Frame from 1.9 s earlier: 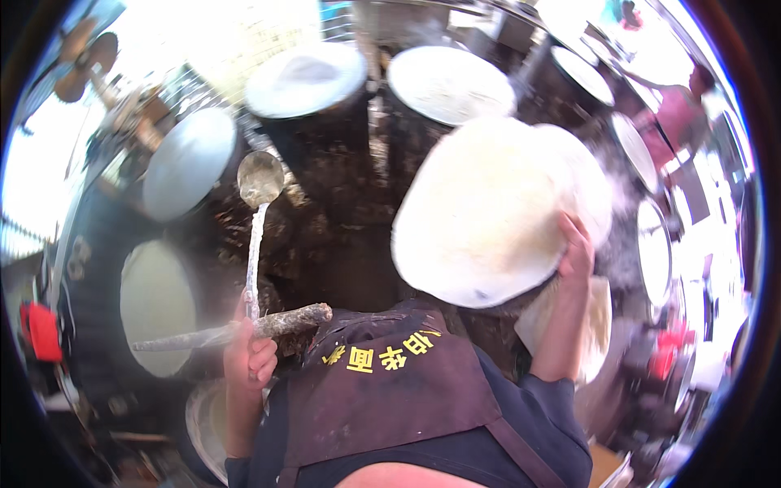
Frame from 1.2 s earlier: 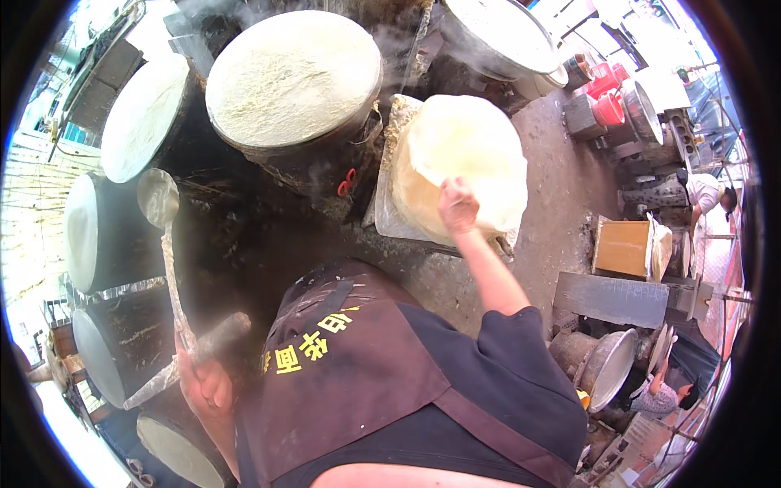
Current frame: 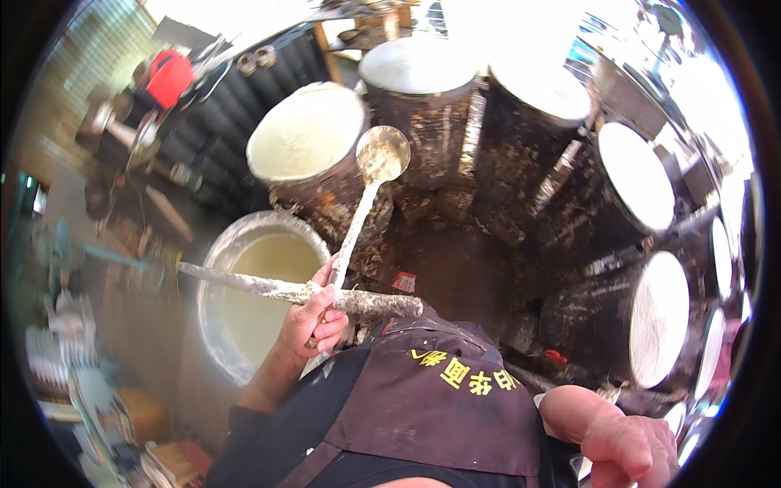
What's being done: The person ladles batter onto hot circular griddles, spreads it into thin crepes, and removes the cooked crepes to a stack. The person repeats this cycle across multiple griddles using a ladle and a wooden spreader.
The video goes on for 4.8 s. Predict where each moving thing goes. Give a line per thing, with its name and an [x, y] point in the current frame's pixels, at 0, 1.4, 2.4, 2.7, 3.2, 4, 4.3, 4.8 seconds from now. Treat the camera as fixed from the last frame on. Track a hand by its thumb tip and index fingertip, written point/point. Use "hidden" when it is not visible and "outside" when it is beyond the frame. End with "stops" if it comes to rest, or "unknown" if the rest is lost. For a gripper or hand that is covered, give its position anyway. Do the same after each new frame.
long-handled metal ladle: [362, 213] [295, 298] [191, 310] [262, 286] [391, 120] [569, 85] [557, 53] [528, 37]
long wooden spreader stick: [299, 292] [346, 271] [331, 254] [337, 260] [458, 157] [588, 120] [584, 125] [574, 115]
left hand: [330, 289]/[337, 259] [300, 350]/[292, 329] [241, 382]/[224, 351] [286, 336]/[276, 318] [360, 176]/[367, 156] [555, 107]/[556, 100] [530, 63]/[537, 54] [504, 58]/[504, 58]

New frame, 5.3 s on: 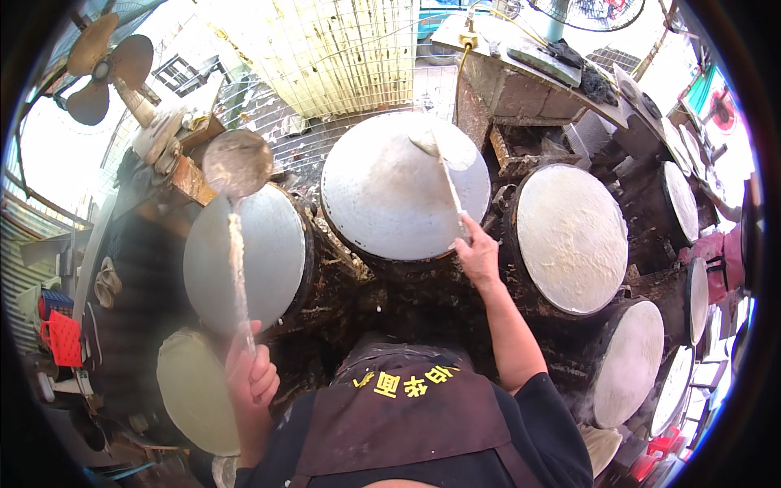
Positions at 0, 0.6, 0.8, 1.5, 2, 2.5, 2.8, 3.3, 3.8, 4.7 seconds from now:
long-handled metal ladle: [236, 232] [179, 270] [177, 263] [181, 275] [204, 276] [199, 289] [199, 290] [200, 291] [210, 281] [237, 259]
long wooden spreader stick: [449, 181] [446, 173] [428, 171] [404, 160] [393, 169] [417, 159] [388, 179] [403, 163] [396, 175] [423, 197]
left hand: [244, 350]/[251, 322] [208, 382]/[220, 351] [206, 385]/[217, 352] [226, 402]/[234, 366] [258, 416]/[262, 374] [263, 427]/[265, 385] [264, 429]/[265, 387] [262, 429]/[266, 387] [274, 432]/[281, 388] [256, 400]/[277, 364]
right hand: [459, 240]/[466, 214] [450, 211]/[453, 188] [440, 206]/[439, 182] [432, 200]/[422, 178] [449, 196]/[430, 180] [458, 181]/[438, 165] [459, 188]/[441, 178] [464, 172]/[449, 163] [460, 173]/[445, 169] [453, 276]/[446, 244]

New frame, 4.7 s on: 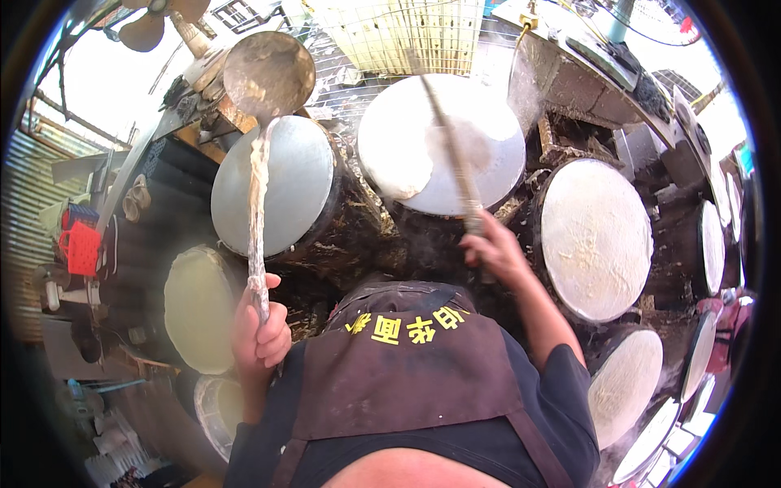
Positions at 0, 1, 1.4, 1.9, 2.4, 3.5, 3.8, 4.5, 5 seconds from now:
long-handled metal ladle: [259, 171] [242, 206] [267, 193] [297, 175] [303, 173] [351, 162] [337, 166] [331, 182] [341, 194]
long wooden spreader stick: [454, 156] [429, 219] [468, 210] [464, 195] [491, 168] [492, 159] [515, 169] [463, 156] [467, 150]
left hand: [242, 306]/[272, 278] [215, 311]/[243, 288] [232, 314]/[263, 288] [252, 308]/[284, 279] [260, 314]/[290, 282] [287, 284]/[321, 263] [278, 289]/[311, 266] [274, 303]/[309, 281] [289, 294]/[322, 277]
right hand: [469, 240]/[468, 207] [444, 270]/[447, 247] [478, 255]/[482, 232] [495, 251]/[496, 228] [507, 219]/[512, 197] [486, 191]/[495, 172] [504, 198]/[516, 179] [470, 188]/[472, 167] [493, 189]/[482, 165]

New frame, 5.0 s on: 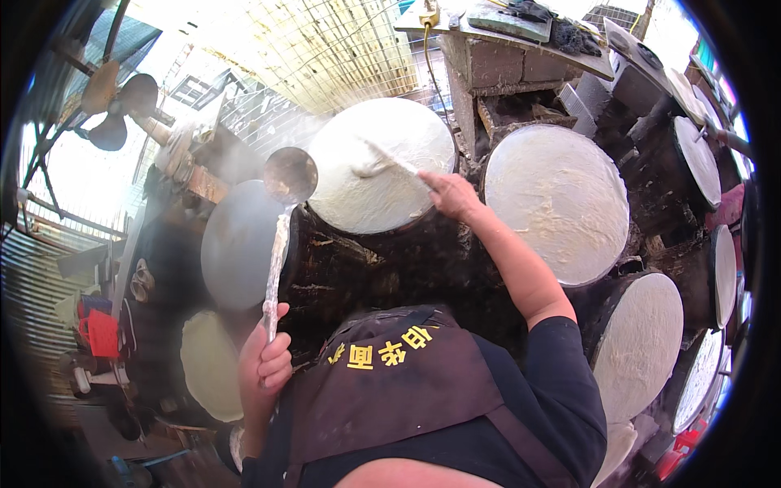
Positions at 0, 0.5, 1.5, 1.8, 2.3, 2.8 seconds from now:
long-handled metal ladle: [281, 238] [310, 224] [307, 252] [302, 292] [269, 363] [231, 440]
long wooden spreader stick: [400, 165] [449, 190] [391, 204] [416, 187] [281, 269] outside
left hand: [257, 327]/[282, 309] [296, 264]/[314, 257] [288, 319]/[315, 297] [295, 345]/[303, 322] [277, 396]/[280, 370] [251, 471]/[252, 449]
right hand: [436, 191]/[419, 173] [476, 246]/[472, 219] [442, 265]/[429, 239] [449, 235]/[437, 212] [369, 317]/[346, 294] [273, 474]/[259, 471]

